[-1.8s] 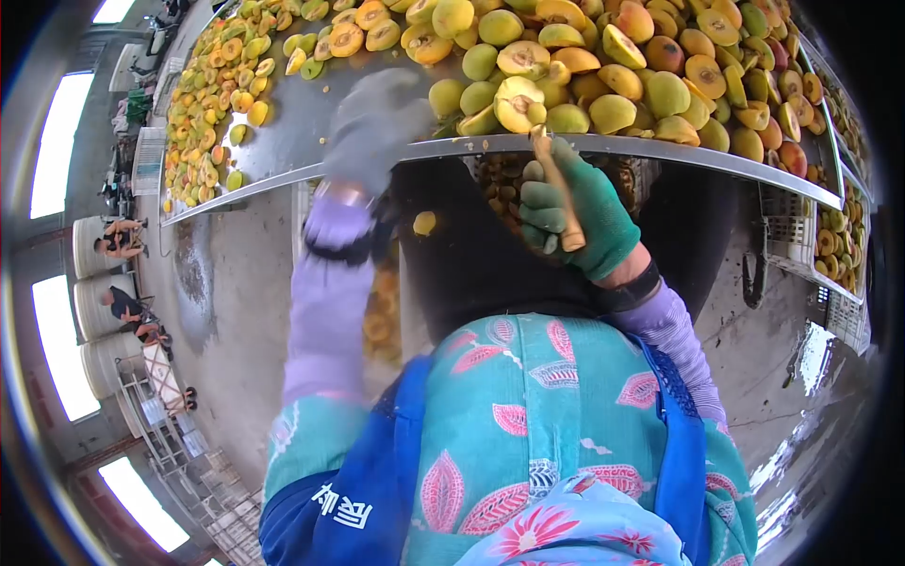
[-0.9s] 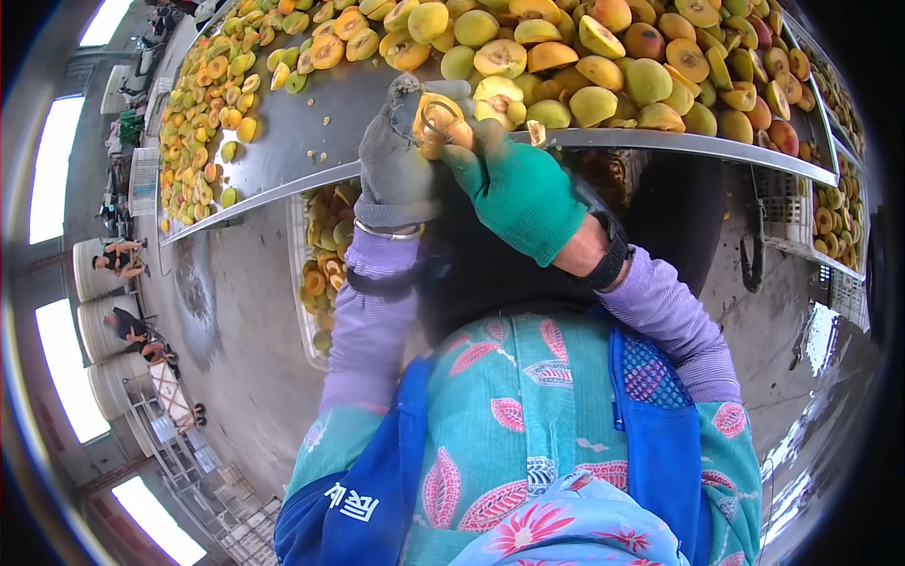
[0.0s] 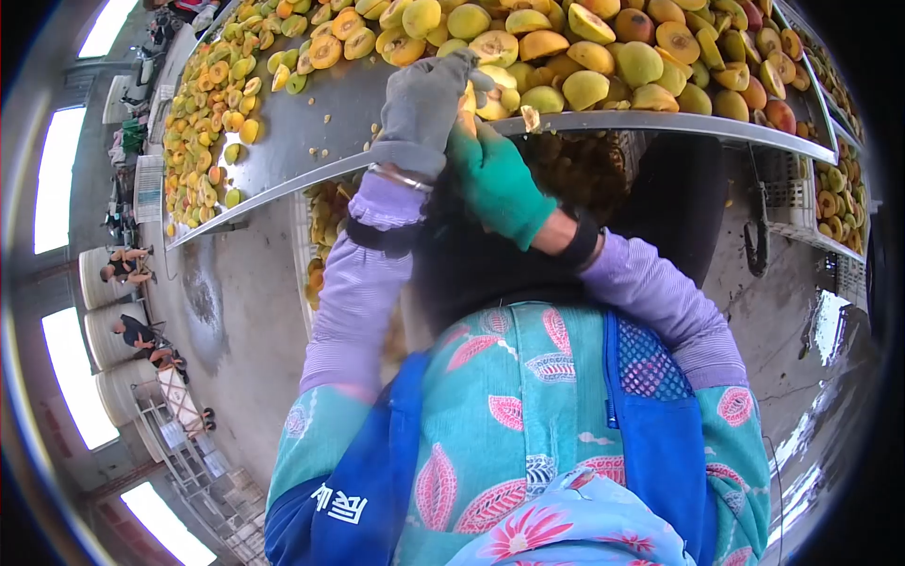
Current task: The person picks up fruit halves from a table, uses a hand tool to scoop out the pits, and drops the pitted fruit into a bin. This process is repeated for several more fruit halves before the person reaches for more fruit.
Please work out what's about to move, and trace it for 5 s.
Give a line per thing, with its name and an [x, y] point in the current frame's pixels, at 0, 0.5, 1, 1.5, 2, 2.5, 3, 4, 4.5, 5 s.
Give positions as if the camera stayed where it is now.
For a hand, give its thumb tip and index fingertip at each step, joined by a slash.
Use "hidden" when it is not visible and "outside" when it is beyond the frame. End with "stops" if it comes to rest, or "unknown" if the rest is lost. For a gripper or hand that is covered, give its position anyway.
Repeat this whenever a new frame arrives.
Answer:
wooden-handled pitting tool: [468, 127] [465, 174] [553, 165] [497, 117] [488, 133] [536, 125] [523, 148] [480, 219] [560, 147] [488, 104]
yellow peach half: [467, 105] [428, 118] hidden hidden hidden hidden hidden hidden hidden hidden
yellow-green peach half: [498, 93] [498, 93] [500, 83] [467, 104] [478, 110] [485, 94] [520, 62] [345, 192] hidden hidden
yellow-green peach half: [495, 48] [495, 48] [495, 48] [495, 48] [495, 48] [495, 48] [495, 48] [495, 48] [500, 49] [477, 87]
left hand: [468, 83]/[474, 82] [421, 112]/[436, 104] [493, 99]/[468, 77] [473, 100]/[466, 76] [441, 75]/[467, 76] [473, 59]/[478, 57] [509, 12]/[528, 29] [349, 174]/[348, 161] [496, 47]/[487, 10] [463, 65]/[481, 56]
right hand: [456, 117]/[450, 156] [456, 125]/[444, 167] [551, 111]/[530, 145] [491, 132]/[515, 136] [480, 153]/[497, 157] [495, 124]/[475, 141] [533, 75]/[501, 114] [469, 156]/[453, 209] [559, 96]/[531, 131] [485, 114]/[500, 119]

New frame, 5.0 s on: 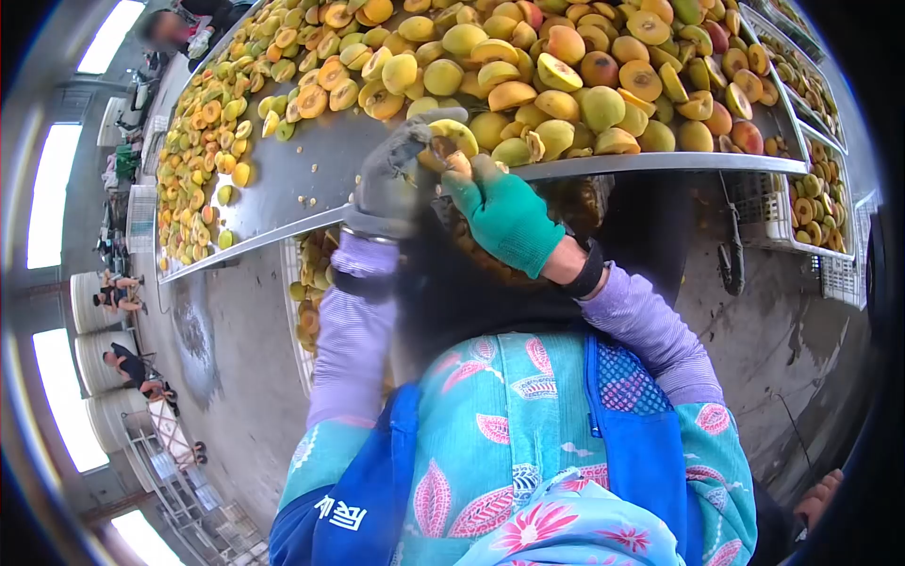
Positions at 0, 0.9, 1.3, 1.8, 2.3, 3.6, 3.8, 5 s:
wooden-handled pitting tool: [457, 164] [450, 218] [420, 261] [381, 305] [391, 275] [411, 239] [438, 220] [444, 196]
yellow-green peach half: [450, 143] [449, 168] [448, 198] [405, 202] hidden hidden hidden hidden
left hand: [434, 130]/[451, 117] [411, 153]/[431, 146] [408, 188]/[410, 180] [350, 217]/[374, 212] [355, 384]/[349, 375] [370, 319]/[338, 305] [354, 283]/[323, 267] [410, 171]/[429, 157]
right hand: [454, 175]/[469, 177] [429, 224]/[436, 241] [403, 238]/[404, 270] [374, 269]/[369, 307] [376, 249]/[375, 270] [401, 203]/[394, 228] [429, 183]/[420, 209] [439, 214]/[457, 214]

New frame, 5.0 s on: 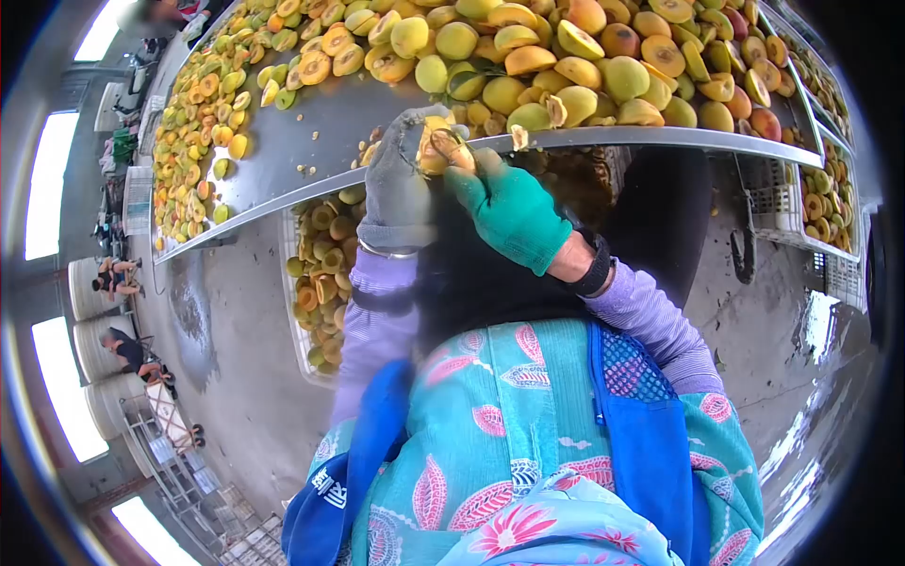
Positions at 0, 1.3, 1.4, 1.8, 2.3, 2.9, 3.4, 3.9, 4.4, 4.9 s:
wooden-handled pitting tool: [460, 157] [497, 198] [500, 197] [500, 256] [505, 212] [501, 170] [453, 105] [434, 157] [443, 184] [474, 245]
yellow peach half: [440, 144] [499, 162] [504, 161] [510, 181] [322, 241] hidden hidden hidden hidden hidden
yellow-orange peach half: [392, 65] [392, 65] [392, 65] [392, 65] [392, 65] [392, 65] [387, 74] [416, 134] [435, 162] [467, 173]
left hand: [423, 127]/[443, 116] [480, 125]/[499, 126] [494, 125]/[515, 125] [498, 152]/[512, 156] [301, 232]/[317, 227] [308, 216]/[305, 216] [382, 70]/[370, 68] [386, 116]/[401, 107] [394, 125]/[417, 128] [469, 133]/[489, 139]
right hand: [454, 175]/[473, 178] [479, 200]/[475, 201] [495, 203]/[478, 222] [493, 211]/[468, 246] [511, 173]/[492, 204] [502, 130]/[486, 165] [440, 126]/[452, 126] [420, 175]/[438, 177] [431, 194]/[442, 205] [466, 184]/[472, 225]

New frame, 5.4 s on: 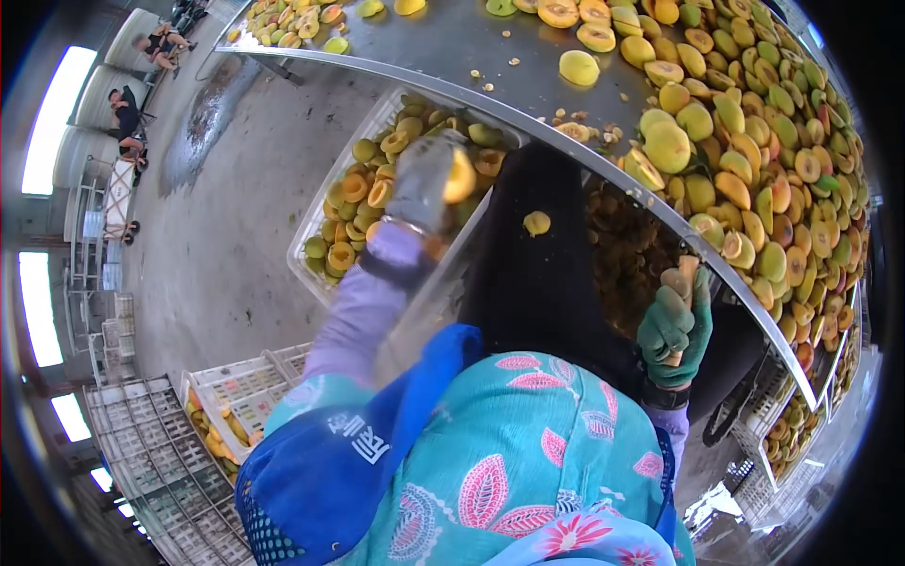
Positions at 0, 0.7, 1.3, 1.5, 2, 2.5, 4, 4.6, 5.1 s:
wooden-handled pitting tool: [682, 300] [672, 222] [709, 261] [690, 202] [686, 236] [673, 252] [684, 301] [692, 249] [728, 277]
pale yellow peach half: [578, 68] [578, 68] [620, 68] [656, 151] [657, 189] [675, 212] hidden hidden hidden
left hand: [460, 137]/[460, 133] [433, 116]/[426, 114] [642, 92]/[652, 75] [689, 170]/[694, 132] [681, 157]/[698, 184] [724, 196]/[715, 211] [473, 130]/[459, 122] [467, 121]/[461, 117] [693, 152]/[674, 134]
right hand: [704, 272]/[688, 291] [682, 192]/[657, 224] [712, 235]/[687, 247] [686, 219]/[680, 221] [682, 247]/[670, 247] [670, 252]/[641, 252] [705, 275]/[693, 297] [709, 217]/[684, 228] [752, 245]/[723, 256]

